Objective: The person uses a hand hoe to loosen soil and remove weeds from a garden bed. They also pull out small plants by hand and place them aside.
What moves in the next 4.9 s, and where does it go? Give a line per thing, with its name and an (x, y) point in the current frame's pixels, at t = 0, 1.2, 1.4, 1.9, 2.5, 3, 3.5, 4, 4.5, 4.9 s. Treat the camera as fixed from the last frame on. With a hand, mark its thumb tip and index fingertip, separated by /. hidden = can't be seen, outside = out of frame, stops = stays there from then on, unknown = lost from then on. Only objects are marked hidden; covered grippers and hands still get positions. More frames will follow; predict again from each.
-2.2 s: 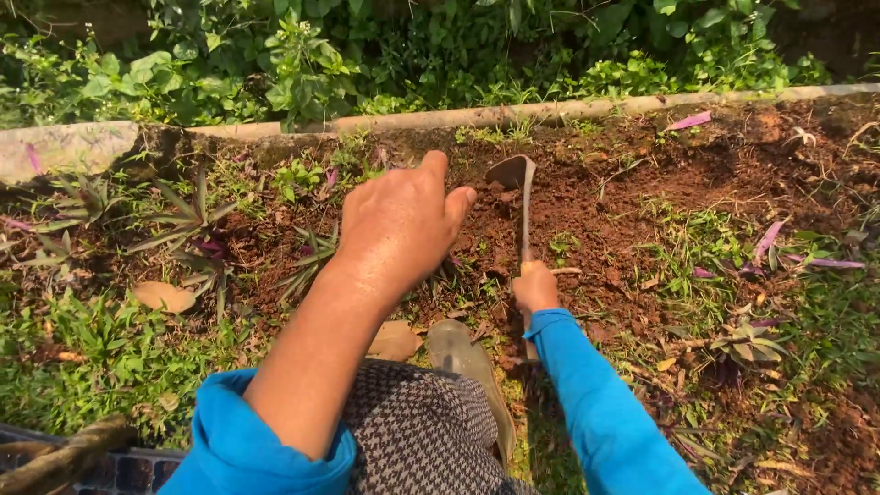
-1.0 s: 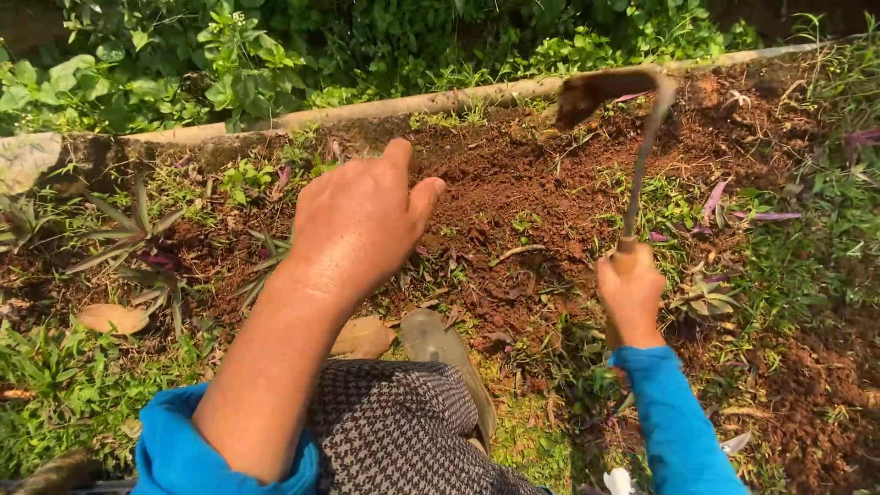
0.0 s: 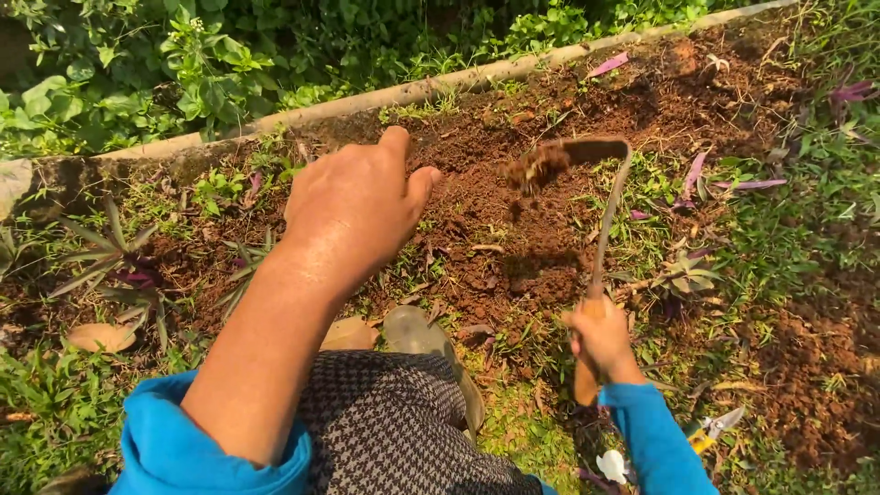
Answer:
hand hoe with wooden handle: (604, 247) (630, 321) (635, 322) (611, 333) (564, 316) (623, 318) (619, 330) (630, 331) (630, 315) (632, 313)
left hand: (435, 170)/(395, 165) (490, 197)/(453, 175) (539, 188)/(494, 167) (463, 226)/(450, 205) (505, 242)/(496, 219) (463, 268)/(466, 254) (385, 268)/(385, 253) (76, 392)/(68, 343) (30, 478)/(4, 421) outside
right hand: (565, 313)/(578, 313) (587, 381)/(602, 375) (592, 375)/(606, 375) (570, 393)/(587, 395) (543, 377)/(557, 382) (574, 363)/(580, 373) (571, 368)/(577, 371) (586, 359)/(588, 363) (572, 345)/(584, 345) (568, 343)/(580, 347)

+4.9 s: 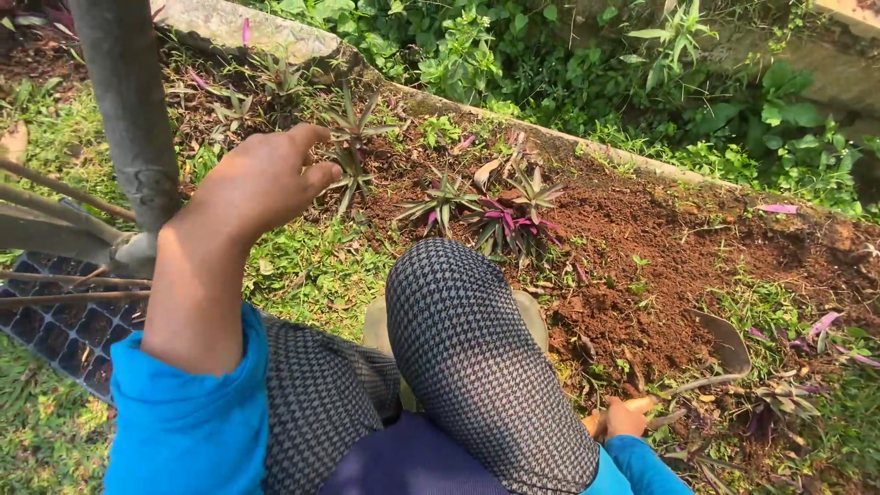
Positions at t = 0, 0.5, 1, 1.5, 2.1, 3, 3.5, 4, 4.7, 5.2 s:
left hand: (335, 169)/(320, 132) (321, 166)/(302, 136) (319, 166)/(300, 137) (314, 171)/(298, 139) (310, 168)/(293, 136) (307, 173)/(292, 142) (304, 174)/(288, 143) stops
right hand: (611, 394)/(616, 407) (608, 392)/(617, 412) (580, 361)/(573, 377) (519, 347)/(526, 350) stops

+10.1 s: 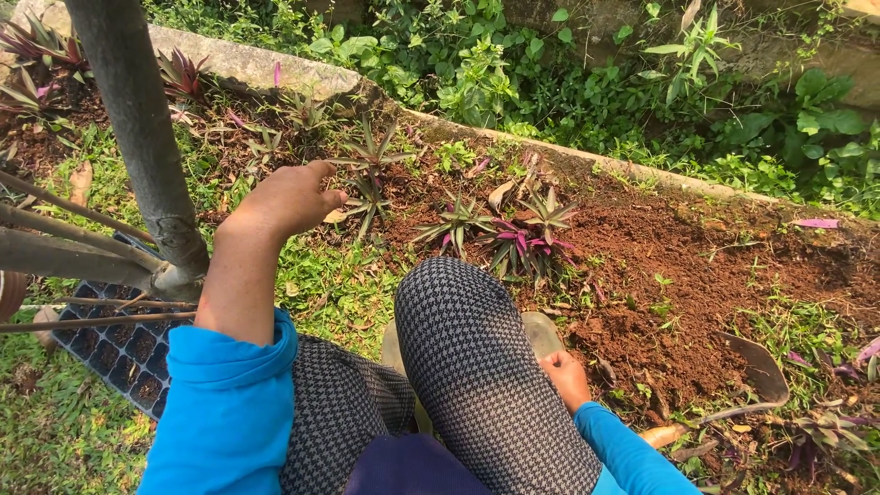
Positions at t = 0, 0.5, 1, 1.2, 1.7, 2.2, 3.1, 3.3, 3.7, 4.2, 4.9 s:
hand hoe with wooden handle: (720, 414) (720, 414) (720, 414) (720, 414) (720, 414) (720, 414) (722, 279) (614, 174) (533, 187) (518, 154) (477, 197)
green rosette plant with purple undersides: (457, 223) (457, 223) (457, 223) (457, 223) (457, 223) (457, 223) (457, 223) (457, 223) (457, 223) (457, 223) (469, 238)
left hand: (340, 196)/(328, 168) (342, 199)/(329, 171) (345, 202)/(332, 174) (346, 191)/(342, 177) (496, 200)/(500, 178) (362, 197)/(369, 198) (418, 250)/(421, 229) (427, 247)/(422, 231) (405, 257)/(394, 251) (431, 248)/(419, 243) (449, 242)/(434, 240)
right hand: (541, 361)/(548, 369) (540, 361)/(547, 368) (544, 365)/(550, 374) (548, 359)/(552, 367) (449, 209)/(453, 181) (616, 368)/(655, 352) (629, 356)/(646, 358) (590, 251)/(586, 260) (543, 232)/(538, 247) (544, 265)/(546, 274) (492, 271)/(497, 281)

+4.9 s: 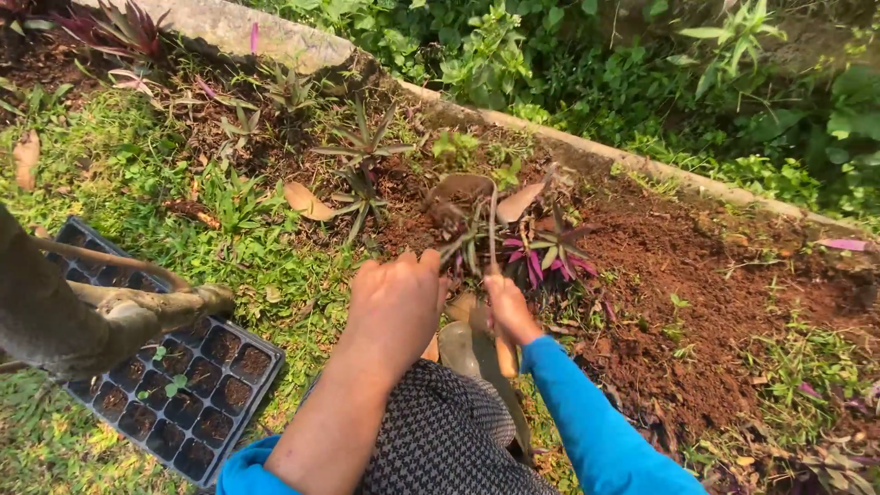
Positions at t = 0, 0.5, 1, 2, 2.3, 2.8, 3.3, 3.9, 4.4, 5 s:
hand hoe with wooden handle: (492, 247) (600, 104) (518, 263) (482, 246) (551, 137) (515, 260) (568, 137) (521, 303) (645, 366) (645, 366)
bushy purple and green plant: (550, 253) (550, 253) (550, 253) (550, 253) (550, 253) (550, 253) (550, 253) (550, 253) (550, 253) (569, 297)
green rosette plant with purple undersides: (465, 241) (472, 242) (477, 256) stops
left hand: (448, 281)/(430, 276) (416, 228)/(423, 221) (429, 293)/(435, 285) (422, 306)/(427, 298) (416, 311)/(423, 301) (422, 309)/(428, 299) (395, 316)/(401, 306) (417, 308)/(422, 299) stops
right hand: (487, 277)/(493, 288) (552, 172)/(554, 181) (513, 297)/(510, 304) (476, 294)/(488, 299) (518, 197)/(522, 205) (498, 294)/(497, 311) (530, 210)/(535, 214) (524, 362)/(532, 357) (584, 350)/(616, 332) (562, 310)/(564, 295)

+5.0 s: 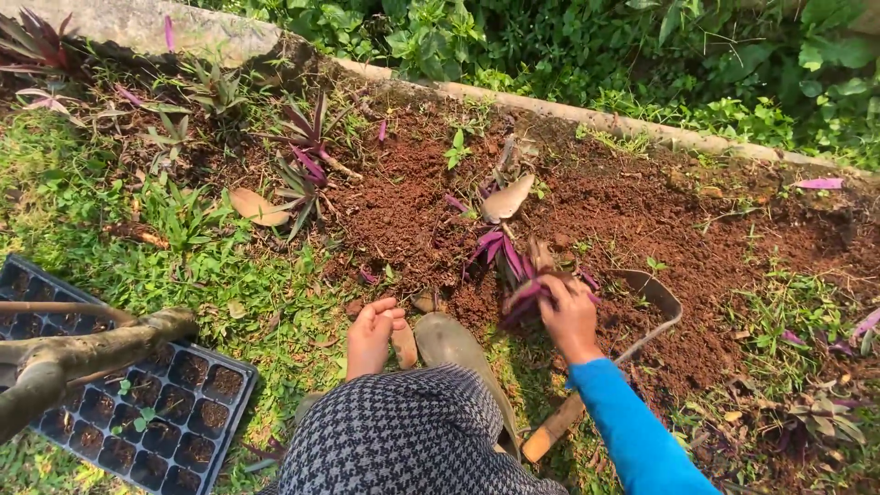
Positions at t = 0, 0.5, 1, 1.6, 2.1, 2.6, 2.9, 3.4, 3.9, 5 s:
bushy purple and green plant: (542, 286) (538, 353) (518, 344) (497, 335) (529, 341) (532, 344) (537, 345) (469, 259) (330, 343) (330, 343)
green rosette plant with purple undersides: (494, 245) (491, 241) (519, 346) (487, 331) (523, 352) (522, 354) (528, 360) (461, 279) (329, 350) (329, 350)
small green and purple plant: (304, 183) (304, 183) (304, 183) (304, 183) (304, 183) (304, 183) (292, 140) (287, 243) (316, 302) (316, 302)
spiky plant with thick bare stem: (315, 143) (315, 143) (315, 143) (315, 143) (315, 143) (315, 143) (315, 143) (315, 143) (315, 143) (283, 186)
left hand: (388, 312)/(394, 300) (401, 310)/(408, 300) (402, 312)/(409, 301) (391, 336)/(384, 316) (325, 209)/(324, 191) (319, 179)/(339, 145) (305, 185)/(314, 154) (276, 263)/(270, 260) (308, 206)/(310, 190) (287, 196)/(293, 159)
right hand: (541, 295)/(542, 280) (476, 266)/(490, 216) (537, 348)/(519, 337) (512, 356)/(490, 328) (544, 363)/(536, 343) (555, 372)/(526, 331) (554, 374)/(534, 331) (491, 273)/(471, 238) (484, 274)/(479, 259) (540, 390)/(541, 381)

